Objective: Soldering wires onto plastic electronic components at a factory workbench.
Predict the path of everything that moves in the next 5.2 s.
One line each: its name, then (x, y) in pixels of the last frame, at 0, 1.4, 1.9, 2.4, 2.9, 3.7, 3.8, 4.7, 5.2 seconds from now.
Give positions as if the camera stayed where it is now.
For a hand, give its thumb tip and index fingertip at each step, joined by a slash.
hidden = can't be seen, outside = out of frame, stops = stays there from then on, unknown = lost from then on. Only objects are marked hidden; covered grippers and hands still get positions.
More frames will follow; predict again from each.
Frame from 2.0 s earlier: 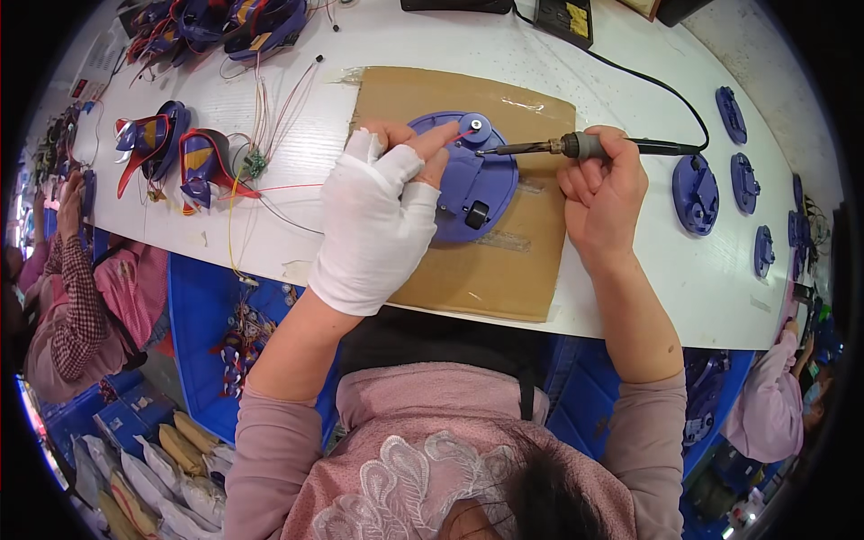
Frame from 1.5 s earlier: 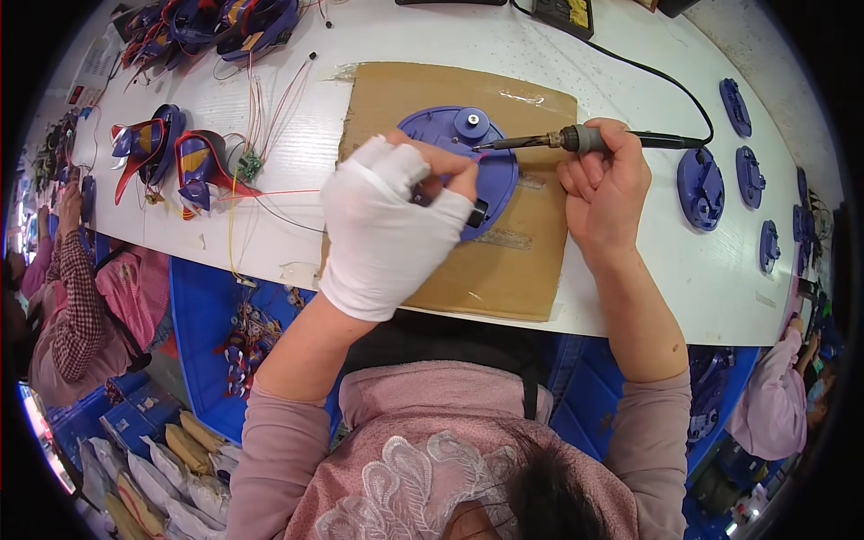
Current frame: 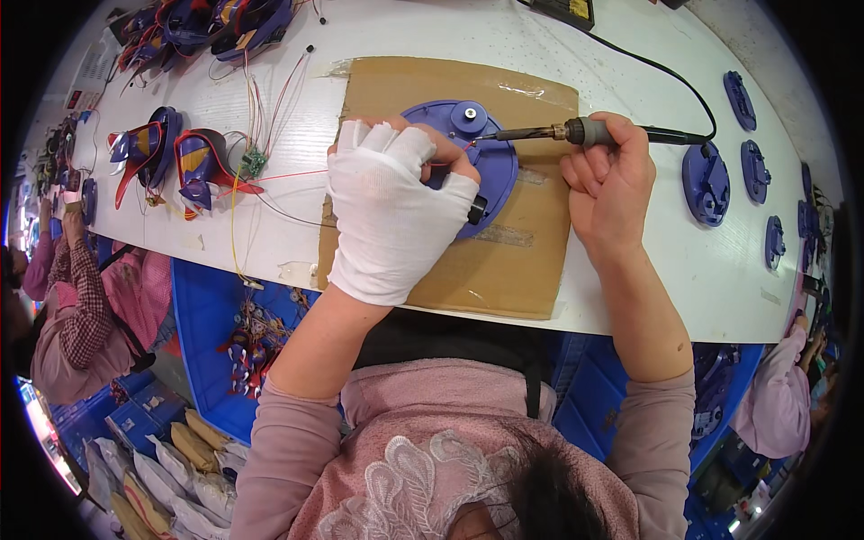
soldering iron: (583, 131) (583, 133) (585, 130) (582, 129) (590, 129) (614, 122) (614, 122) (604, 123) (601, 114)
purple round plastic base: (459, 165) (458, 166) (456, 165) (457, 165) (457, 166) (304, 137) (292, 138) (214, 135) (157, 102)
purple and red toy figure with wires: (201, 166) (201, 166) (201, 166) (201, 166) (201, 166) (201, 166) (214, 148) (202, 125) (144, 96)
left hand: (456, 164)/(445, 167) (457, 165)/(443, 163) (457, 165)/(443, 163) (456, 165)/(442, 163) (456, 166)/(441, 165) (257, 150)/(220, 128) (227, 150)/(183, 136) (249, 149)/(170, 116) (157, 85)/(142, 77)
right hand: (616, 118)/(590, 123) (615, 118)/(591, 127) (618, 116)/(594, 124) (615, 115)/(591, 124) (619, 116)/(598, 122) (636, 113)/(632, 132) (633, 112)/(629, 131) (625, 112)/(624, 136) (616, 94)/(616, 118)

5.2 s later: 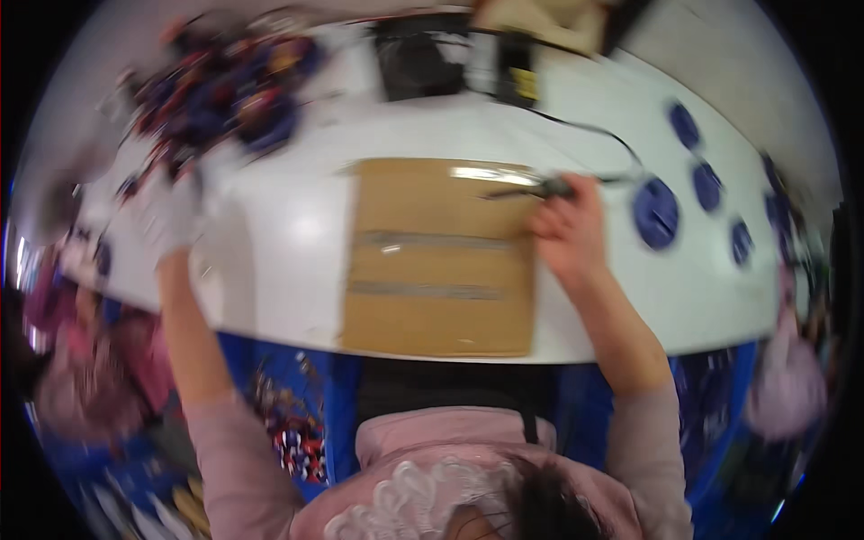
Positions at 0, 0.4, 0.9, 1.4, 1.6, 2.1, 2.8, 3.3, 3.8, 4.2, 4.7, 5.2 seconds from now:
soldering iron: (553, 188) (584, 95) (609, 162) (568, 186) (566, 185) (579, 174) (578, 170) (568, 178) (556, 188) stops
purple and red toy figure with wires: (167, 173) (162, 191) stops
purple round plastic base: (656, 212) (656, 212) (426, 222) (438, 288) (429, 259) (411, 251) stops
purple and red toy figure with wires: hidden hidden hidden hidden hidden hidden (335, 423) (293, 417) (133, 429) (127, 237) (162, 225) (180, 256)
thin black wire: hidden hidden hidden hidden hidden hidden hidden hidden hidden hidden (280, 232) (263, 254)
left hand: (185, 167)/(168, 156) (638, 221)/(647, 181) (456, 276)/(419, 194) (440, 327)/(431, 232) (451, 304)/(411, 219) (247, 323)/(226, 318) (343, 424)/(326, 415) (309, 415)/(292, 418) (135, 488)/(130, 388) (93, 241)/(102, 167) (216, 234)/(200, 198) (342, 265)/(331, 263)
right hand: (564, 168)/(565, 189) (610, 91)/(613, 117) (624, 149)/(625, 174) (583, 172)/(576, 187) (582, 172)/(577, 188) (589, 166)/(589, 182) (586, 165)/(589, 178) (582, 170)/(581, 185) (569, 175)/(571, 194) (566, 176)/(568, 195) stops

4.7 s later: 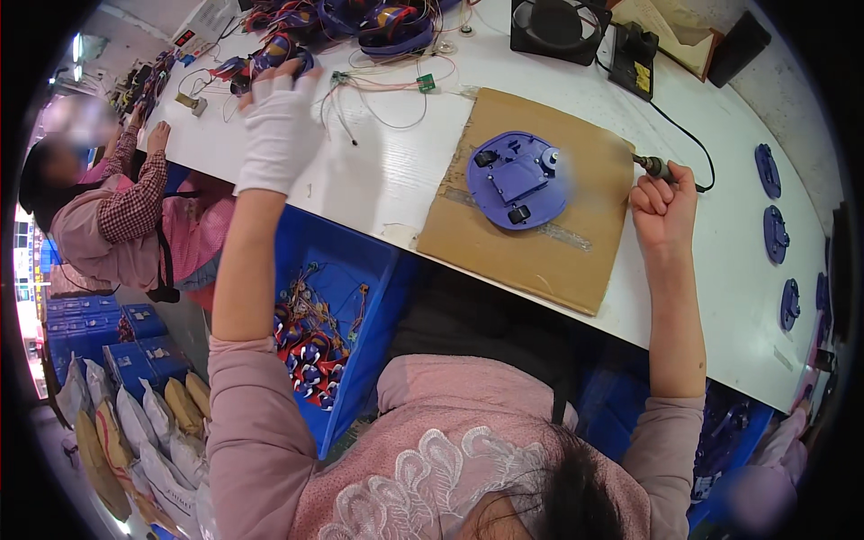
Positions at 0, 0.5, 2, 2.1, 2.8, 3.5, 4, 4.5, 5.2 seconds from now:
soldering iron: (655, 166) (652, 167) (568, 114) (567, 115) (583, 171) (570, 165) (573, 164) (576, 163) (602, 153)
purple and red toy figure with wires: (270, 84) (275, 120) stops
thin black wire: (389, 124) (368, 135) (386, 166) (386, 168) (359, 172) (358, 171) (359, 172) (360, 175) (363, 190)
thin red wire: (452, 70) (452, 70) (452, 70) (452, 70) (452, 70) (452, 70) (452, 70) (452, 70) (456, 92)
left hand: (322, 108)/(319, 70) (442, 170)/(432, 166) (471, 187)/(465, 181) (468, 187)/(463, 181) (468, 195)/(460, 190) (466, 195)/(456, 186) (465, 194)/(457, 187) (466, 194)/(459, 188) (453, 84)/(440, 85)
right hand: (669, 161)/(663, 174) (665, 162)/(663, 178) (591, 108)/(572, 115) (591, 109)/(572, 115) (612, 157)/(595, 161) (597, 148)/(581, 152) unknown

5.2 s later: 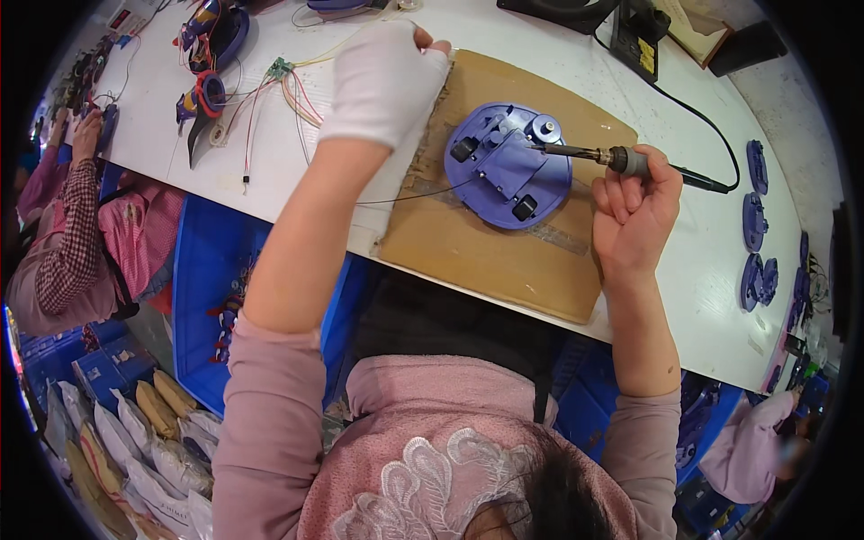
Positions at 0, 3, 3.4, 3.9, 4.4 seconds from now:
soldering iron: (625, 161) (633, 162) (637, 162) (656, 167) (651, 164)
purple round plastic base: (508, 166) (509, 165) (511, 165) (509, 133) (378, 90)
thin red wire: (445, 61) (372, 146) (375, 145) (359, 170) (359, 170)
left hand: (442, 50)/(422, 49) (511, 164)/(510, 158) (514, 174)/(512, 155) (507, 153)/(473, 80) (247, 74)/(214, 78)
right hand: (659, 153)/(636, 153) (662, 157)/(639, 157) (665, 157)/(644, 158) (677, 163)/(665, 167) (668, 159)/(660, 173)

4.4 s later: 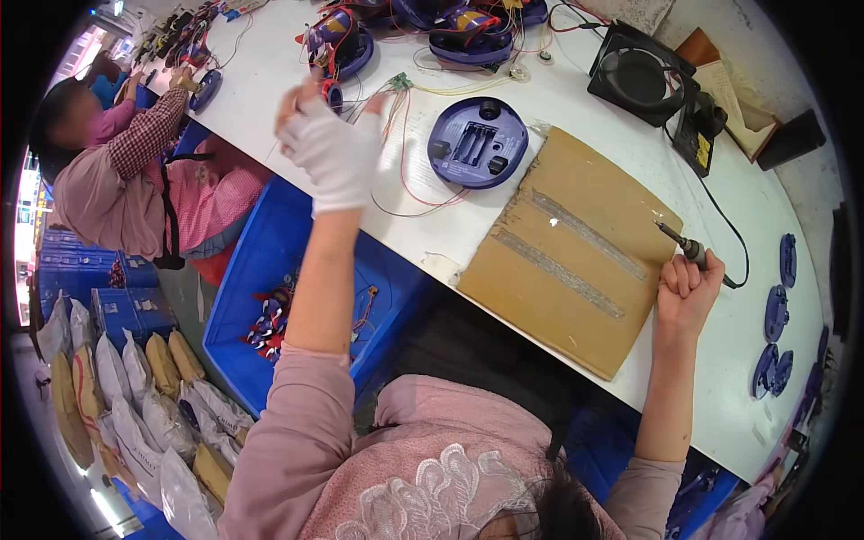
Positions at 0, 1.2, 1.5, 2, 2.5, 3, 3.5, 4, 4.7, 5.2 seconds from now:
soldering iron: (693, 250) (690, 247) (661, 214) (648, 203) (636, 193) (624, 184) (666, 198) (649, 193) (694, 214) (697, 220)
purple round plastic base: (478, 143) (367, 35) hidden hidden hidden hidden hidden hidden hidden hidden
purple and red toy figure with wires: (324, 97) (355, 25) hidden hidden hidden hidden hidden hidden hidden hidden
purple round plastic base: (788, 261) (788, 261) (788, 261) (796, 259) (776, 286) (747, 304) stops
purple round plastic base: (776, 313) (776, 313) (776, 313) (776, 306) (744, 269) (734, 235) stops
purple round plastic base: (764, 370) (764, 370) (764, 370) (764, 370) (754, 363) (714, 371) stops
purple round plastic base: (783, 373) (783, 373) (783, 373) (783, 373) (783, 373) (788, 360) (753, 377) (744, 402) (555, 257) (575, 235)
left hand: (365, 95)/(334, 88) (396, 44)/(345, 7) (553, 38)/outside (778, 335)/(800, 284) (749, 342)/(766, 310) (763, 392)/(783, 371) (744, 396)/(776, 355) (723, 426)/(782, 367) (527, 297)/(570, 208) (557, 286)/(579, 180)
right hand: (708, 247)/(699, 259) (708, 242)/(702, 258) (677, 212)/(668, 227) (641, 221)/(635, 198) (656, 195)/(652, 174) (629, 211)/(636, 187) (629, 202)/(628, 171) (660, 206)/(649, 218) (708, 214)/(703, 229) (710, 218)/(705, 237)

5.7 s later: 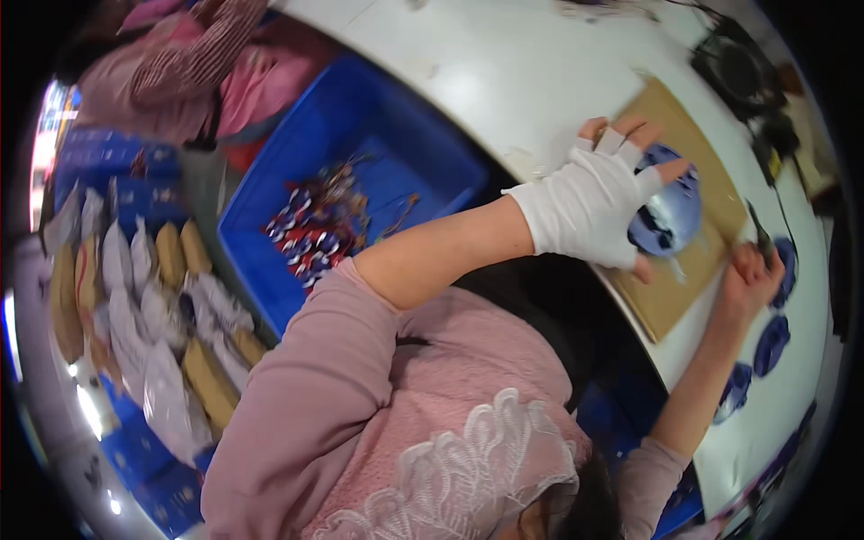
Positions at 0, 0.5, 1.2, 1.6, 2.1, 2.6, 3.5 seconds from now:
soldering iron: (765, 246) (777, 244) (766, 238) (760, 241) (759, 240) (758, 239) (730, 240)
purple and red toy figure with wires: hidden (359, 276) (215, 192) outside outside outside outside
left hand: (644, 243)/(675, 163) (360, 261)/(360, 252) (161, 226)/(245, 132) outside (494, 11)/outside (671, 10)/(672, 2) (624, 173)/(629, 161)
right hand: (774, 254)/(766, 268) (781, 249)/(778, 269) (774, 244)/(767, 258) (770, 246)/(762, 253) (770, 247)/(763, 257) (770, 246)/(762, 258) (754, 242)/(741, 240)

